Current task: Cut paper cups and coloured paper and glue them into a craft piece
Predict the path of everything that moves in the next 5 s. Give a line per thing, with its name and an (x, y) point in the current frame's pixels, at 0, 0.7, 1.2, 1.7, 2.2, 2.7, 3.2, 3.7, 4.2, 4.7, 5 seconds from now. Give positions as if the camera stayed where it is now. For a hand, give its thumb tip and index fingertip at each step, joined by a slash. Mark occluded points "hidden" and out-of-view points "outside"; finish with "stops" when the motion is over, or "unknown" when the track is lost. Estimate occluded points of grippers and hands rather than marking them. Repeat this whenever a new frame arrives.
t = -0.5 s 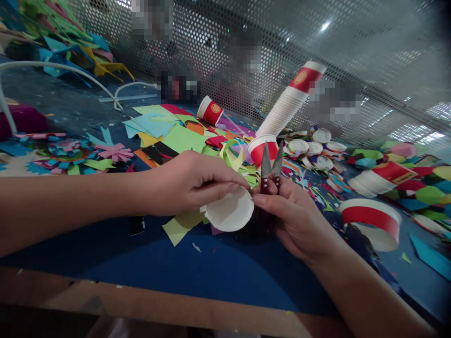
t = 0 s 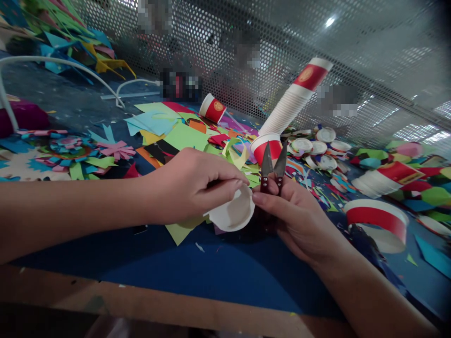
white paper cup bottom: (231, 208) (232, 219) (232, 201) (229, 223) (232, 228) (234, 235) (235, 221) (225, 174) (227, 172) (224, 151) (230, 149)
black thread snips: (271, 185) (268, 187) (268, 185) (269, 187) (265, 185) (268, 186) (274, 184) (273, 185) (276, 178) (291, 181) (273, 188)
left hand: (237, 182)/(241, 198) (237, 186)/(242, 201) (238, 177)/(244, 188) (237, 194)/(243, 184) (242, 197)/(249, 193) (243, 205)/(253, 201) (247, 194)/(252, 191) (228, 161)/(243, 158) (227, 156)/(237, 150) (218, 154)/(224, 143) (224, 151)/(224, 137)
right hand: (242, 200)/(259, 191) (242, 209)/(269, 199) (254, 190)/(259, 196) (236, 210)/(267, 195) (243, 200)/(256, 195) (245, 212)/(256, 203) (258, 189)/(271, 194) (285, 166)/(270, 167) (268, 180)/(262, 177) (310, 156)/(265, 181) (284, 166)/(257, 202)

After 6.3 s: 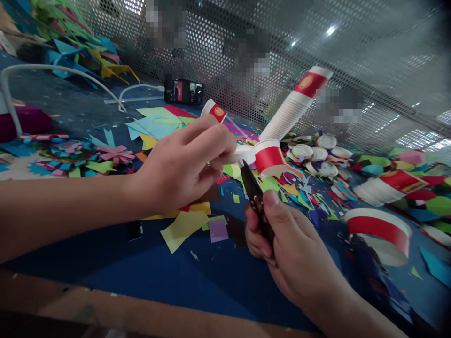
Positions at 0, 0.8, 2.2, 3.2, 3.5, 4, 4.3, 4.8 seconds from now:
white paper cup bottom: (241, 154) (224, 156) (230, 190) (225, 192) (222, 206) (232, 179) (233, 192) (233, 197)
black thread snips: (258, 203) (284, 201) (264, 198) (257, 199) (261, 197) (270, 200) (265, 198) (266, 199)
left hand: (206, 164)/(222, 165) (219, 158)/(221, 156) (232, 190)/(232, 189) (224, 195)/(226, 193) (228, 206)/(223, 210) (237, 173)/(231, 181) (236, 189)/(239, 193) (237, 194)/(240, 199)
right hand: (262, 190)/(251, 229) (297, 186)/(262, 217) (268, 192)/(256, 227) (256, 195)/(260, 231) (264, 186)/(254, 219) (275, 187)/(255, 216) (265, 190)/(260, 224) (267, 192)/(264, 226)

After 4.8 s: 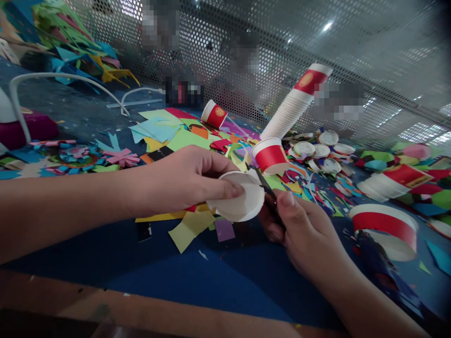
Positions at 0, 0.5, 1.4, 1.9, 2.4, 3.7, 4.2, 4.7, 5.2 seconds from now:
white paper cup bottom: (239, 196) (239, 198) (235, 201) (233, 207) (234, 205) (236, 195) (240, 202) (228, 176) (238, 166)
black thread snips: (271, 197) (267, 197) (265, 197) (260, 201) (260, 200) (266, 199) (263, 192) (284, 190) (275, 193)
left hand: (244, 194)/(246, 198) (249, 200)/(246, 203) (243, 198)/(241, 205) (240, 202)/(236, 209) (243, 203)/(241, 206) (247, 188)/(239, 195) (250, 191)/(242, 201) (239, 184)/(241, 163) (245, 161)/(236, 141)
right hand: (273, 190)/(270, 225) (268, 190)/(274, 226) (269, 191)/(272, 227) (261, 192)/(272, 230) (263, 192)/(273, 228) (273, 186)/(271, 221) (263, 191)/(269, 224) (295, 171)/(266, 206) (282, 180)/(261, 207)

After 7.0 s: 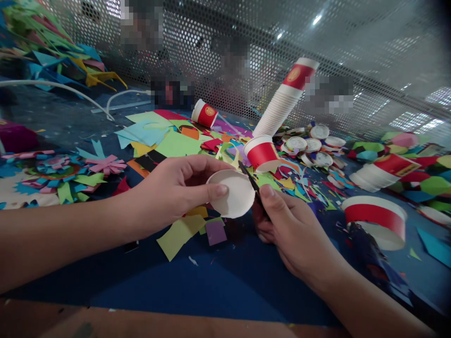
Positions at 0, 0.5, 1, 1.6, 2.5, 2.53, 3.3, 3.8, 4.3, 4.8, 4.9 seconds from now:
white paper cup bottom: (231, 193) (220, 191) (219, 185) (238, 197) (218, 192) (215, 188) (211, 212) (218, 228) (223, 238) (227, 243) (228, 241)
black thread snips: (258, 193) (272, 172) (231, 185) stops
small brown paper piece: (235, 232) (235, 232) (235, 232) (235, 232) (235, 232) (235, 232) (238, 228) (248, 224) (225, 222) stops
left hand: (242, 191)/(236, 177) (229, 176)/(222, 172) (234, 166)/(229, 169) (244, 188)/(232, 182) (213, 204)/(223, 160) (211, 201)/(221, 158) (200, 224)/(221, 181) (200, 245)/(225, 192) (206, 248)/(217, 236) (202, 250)/(219, 241) (207, 247)/(218, 237)
right hand: (257, 183)/(262, 219) (275, 179)/(267, 190) (321, 168)/(319, 144) (296, 210)/(289, 195) (234, 248)/(230, 213) (234, 249)/(229, 213) (245, 240)/(239, 222) (248, 226)/(250, 216) (228, 209)/(219, 207) (229, 205)/(219, 208) (229, 204)/(220, 207)

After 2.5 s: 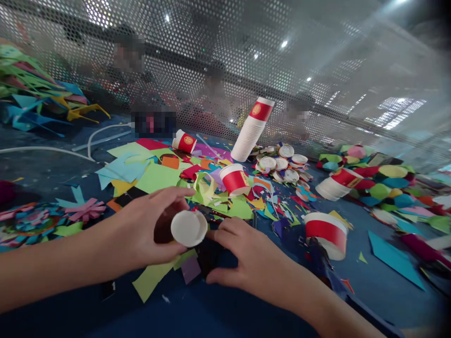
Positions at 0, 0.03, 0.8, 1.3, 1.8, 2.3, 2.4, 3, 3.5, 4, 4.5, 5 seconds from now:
white paper cup bottom: (189, 228) (186, 224) (184, 246) (191, 261) (194, 270) (200, 273) (200, 271) (200, 271) (199, 278) (197, 278) (191, 256) (186, 237)
small brown paper piece: (208, 260) (208, 260) (210, 257) (213, 258) (198, 253) (201, 253) (202, 252) (204, 255) (200, 252) (198, 250) (211, 231) (206, 222)
left hand: (184, 240)/(194, 197) (183, 238)/(192, 195) (174, 259)/(194, 215) (175, 279)/(197, 224) (179, 282)/(189, 269) (177, 283)/(192, 273) (181, 280)/(191, 269) (184, 275)/(191, 266) (188, 284)/(192, 268) (188, 284)/(189, 271) unknown
right hand: (204, 279)/(204, 241) (204, 279)/(203, 242) (214, 269)/(209, 252) (210, 260)/(212, 251) (200, 240)/(192, 240) (202, 236)/(193, 239) (202, 234)/(194, 239) (199, 234)/(196, 241) (196, 232)/(192, 239) (197, 240)/(189, 239) (211, 220)/(205, 219) (234, 220)/(236, 208)

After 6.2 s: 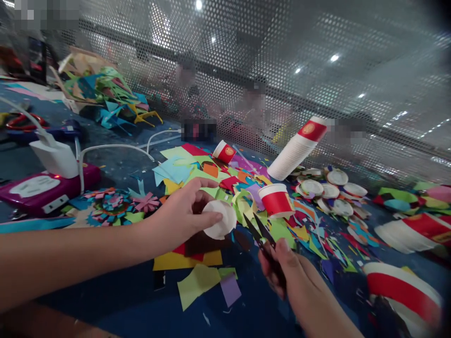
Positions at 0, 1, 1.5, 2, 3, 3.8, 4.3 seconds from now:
white paper cup bottom: (219, 220) (214, 202) (224, 210) (226, 211) (231, 227) (228, 221) (231, 215)
black thread snips: (268, 248) (257, 253) (250, 255) (259, 248) (255, 252) stops
left hand: (221, 214)/(217, 190) (215, 211)/(217, 194) (220, 217)/(220, 198) (226, 214)/(225, 200) (226, 226)/(236, 215) (222, 219)/(235, 201) (219, 216)/(239, 191)
right hand: (269, 235)/(262, 275) (258, 234)/(244, 270) (253, 236)/(236, 271) (262, 230)/(245, 264) (256, 233)/(245, 274) (257, 235)/(242, 277) (257, 238)/(249, 281)

